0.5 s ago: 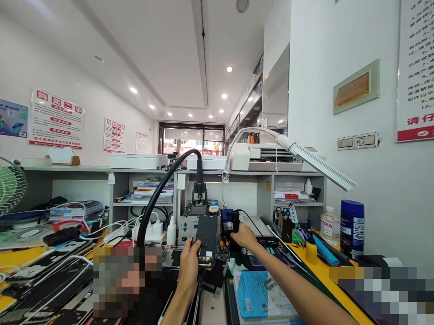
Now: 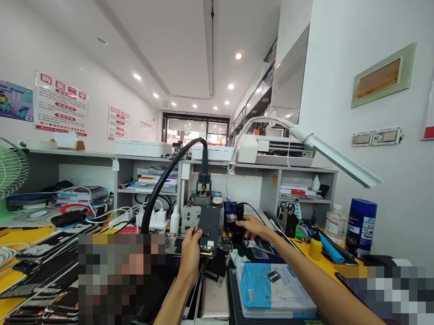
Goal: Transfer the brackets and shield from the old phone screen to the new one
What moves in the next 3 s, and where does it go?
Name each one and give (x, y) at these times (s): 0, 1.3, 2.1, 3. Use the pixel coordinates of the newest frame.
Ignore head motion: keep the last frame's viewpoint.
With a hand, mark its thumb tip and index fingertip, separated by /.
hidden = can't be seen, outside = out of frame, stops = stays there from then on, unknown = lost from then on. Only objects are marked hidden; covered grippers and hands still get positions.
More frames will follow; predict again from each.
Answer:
black phone screen assembly: (209, 231) (215, 236) (215, 237) (229, 246)
black handheld heat tool: (239, 219) (239, 220) (238, 218) (277, 215)
left hand: (202, 228)/(203, 225) (208, 234)/(208, 233) (211, 238)/(209, 235) (229, 240)/(233, 236)
right hand: (237, 225)/(238, 223) (234, 226)/(234, 223) (233, 228)/(233, 224) (278, 213)/(282, 217)

